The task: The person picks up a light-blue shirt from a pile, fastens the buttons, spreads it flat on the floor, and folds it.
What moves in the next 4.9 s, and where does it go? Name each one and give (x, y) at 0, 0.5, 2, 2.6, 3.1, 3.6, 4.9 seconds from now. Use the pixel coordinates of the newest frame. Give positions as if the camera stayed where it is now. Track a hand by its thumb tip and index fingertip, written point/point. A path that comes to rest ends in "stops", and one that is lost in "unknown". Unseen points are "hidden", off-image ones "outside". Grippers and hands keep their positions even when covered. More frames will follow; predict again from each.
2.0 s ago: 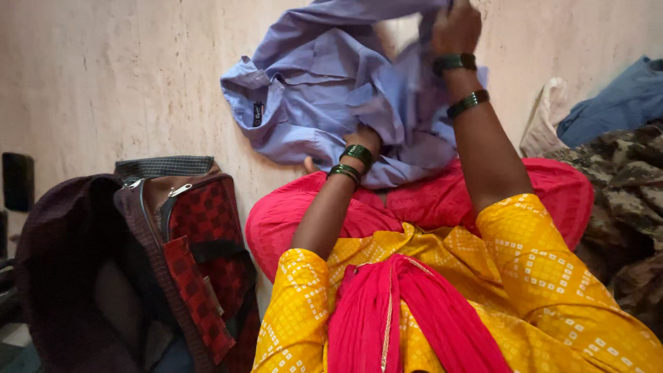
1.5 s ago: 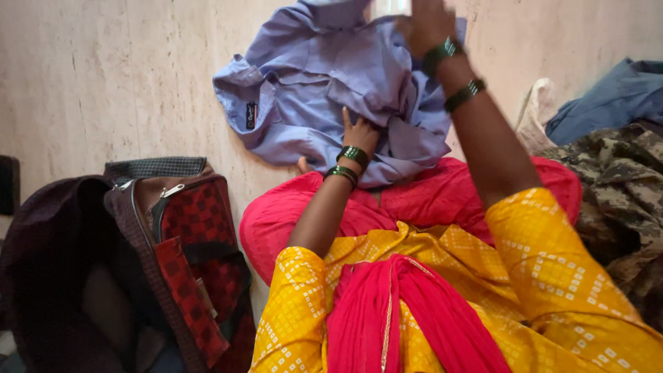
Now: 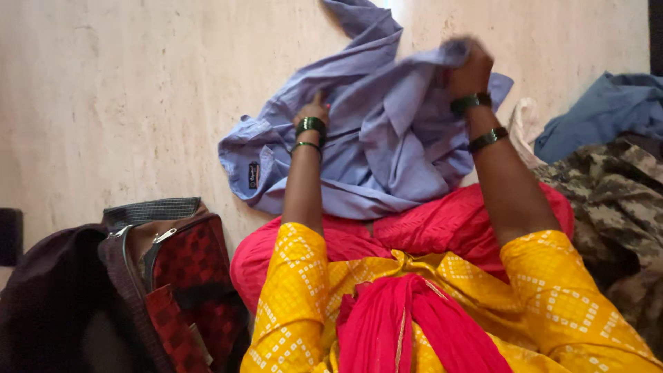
light-blue button-up shirt: (368, 130) (358, 110) (322, 99) (318, 96) (327, 102) (328, 101) (334, 107)
left hand: (329, 101)/(324, 90) (235, 71)/(238, 85) (313, 142)/(310, 141) (336, 161)/(328, 142) (333, 165)/(328, 163) (322, 151)/(317, 146) (386, 173)/(389, 153)
right hand: (454, 56)/(449, 47) outside (374, 80)/(376, 71) (431, 81)/(436, 82) (505, 44)/(510, 45) (482, 94)/(485, 79) (445, 82)/(457, 76)

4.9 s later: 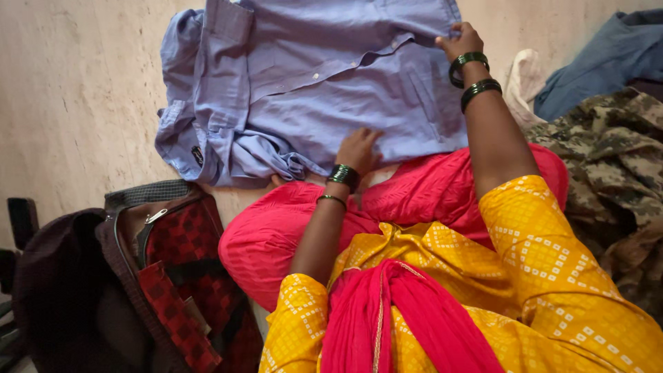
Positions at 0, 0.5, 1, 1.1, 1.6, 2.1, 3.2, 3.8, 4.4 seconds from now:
left hand: (378, 153)/(380, 132) (390, 165)/(385, 154) (391, 165)/(390, 156) (391, 166)/(390, 155) (391, 165)/(390, 153) (391, 162)/(390, 152) (386, 161)/(388, 164) stops
right hand: (439, 40)/(453, 31) (436, 22)/(450, 14) (439, 17)/(458, 16) (437, 23)/(456, 23) (418, 34)/(422, 24) (412, 40)/(408, 54) (442, 1)/(448, 8) (415, 48)/(432, 28) (447, 32)/(463, 18)

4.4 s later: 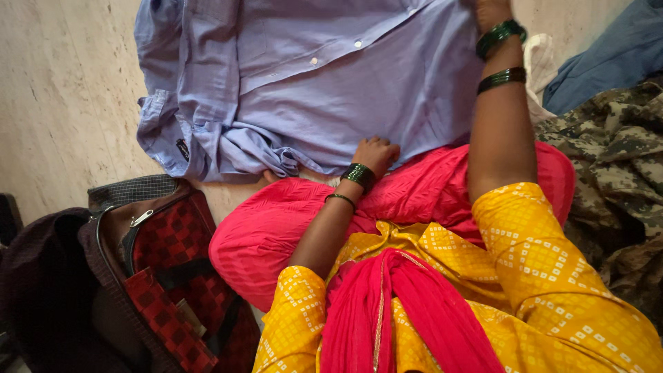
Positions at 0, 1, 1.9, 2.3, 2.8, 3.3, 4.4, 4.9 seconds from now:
left hand: (392, 158)/(393, 158) (391, 161)/(393, 161) (373, 134)/(368, 102) (368, 124)/(355, 94) (368, 125)/(357, 92) (367, 127)/(356, 95) (308, 99)/(279, 77) (283, 104)/(256, 90)

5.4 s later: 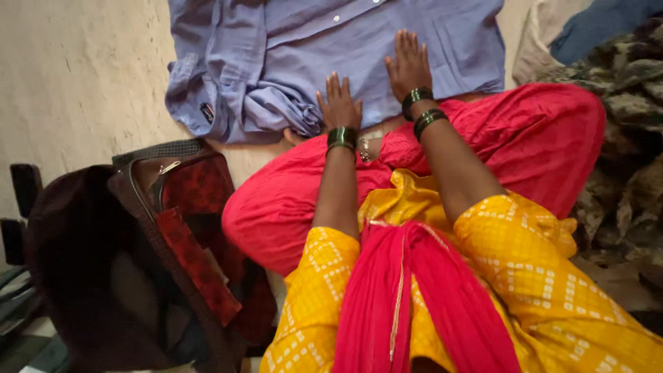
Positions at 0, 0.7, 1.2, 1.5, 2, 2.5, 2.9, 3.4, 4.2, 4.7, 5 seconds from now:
light-blue button-up shirt: (336, 41) (333, 25) (333, 25) (322, 14) (311, 29) (310, 22) (317, 25) (321, 28) (349, 29) (355, 29) (346, 38)
left hand: (358, 101)/(343, 76) (382, 148)/(375, 143) (369, 78)/(360, 54) (347, 66)/(320, 41) (271, 85)/(243, 80) (339, 51)/(319, 19) (349, 76)/(331, 50) (337, 47)/(315, 18) (381, 66)/(364, 33) (339, 36)/(315, 5) (303, 58)/(279, 25)
right hand: (387, 57)/(401, 30) (391, 145)/(395, 141) (383, 60)/(381, 54) (357, 70)/(360, 38) (434, 26)/(461, 3) (341, 52)/(346, 16) (369, 62)/(385, 27) (347, 31)/outside (391, 39)/(403, 4) (335, 34)/outside (346, 24)/outside

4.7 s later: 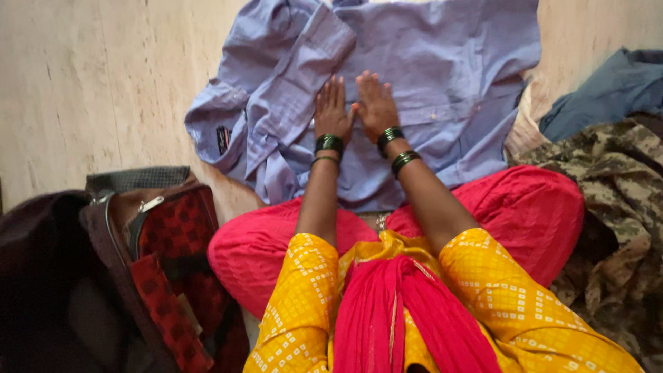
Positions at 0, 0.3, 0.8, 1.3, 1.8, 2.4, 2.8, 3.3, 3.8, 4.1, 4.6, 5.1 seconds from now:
light-blue button-up shirt: (371, 99) (362, 105) (364, 102) (370, 108) (377, 100) (389, 99) (396, 107) (407, 101) (409, 106) (407, 101) (407, 101) (423, 115)
left hand: (357, 105)/(339, 78) (322, 120)/(305, 91) (321, 118)/(309, 88) (257, 92)/(253, 93) (245, 104)/(211, 110) (252, 116)/(215, 97) (266, 143)/(239, 141) (210, 162)/(191, 162) (285, 125)/(275, 142) (321, 135)/(316, 141) (309, 132)/(303, 131) (335, 169)/(331, 160)
right hand: (354, 105)/(363, 77) (365, 97)/(374, 67) (438, 80)/(464, 56) (371, 114)/(383, 83) (362, 122)/(370, 91) (379, 122)/(389, 93) (400, 128)/(416, 100) (418, 118)/(443, 95) (339, 191)/(334, 183) (317, 116)/(324, 117) (332, 70)/(308, 46) (383, 144)/(380, 102)

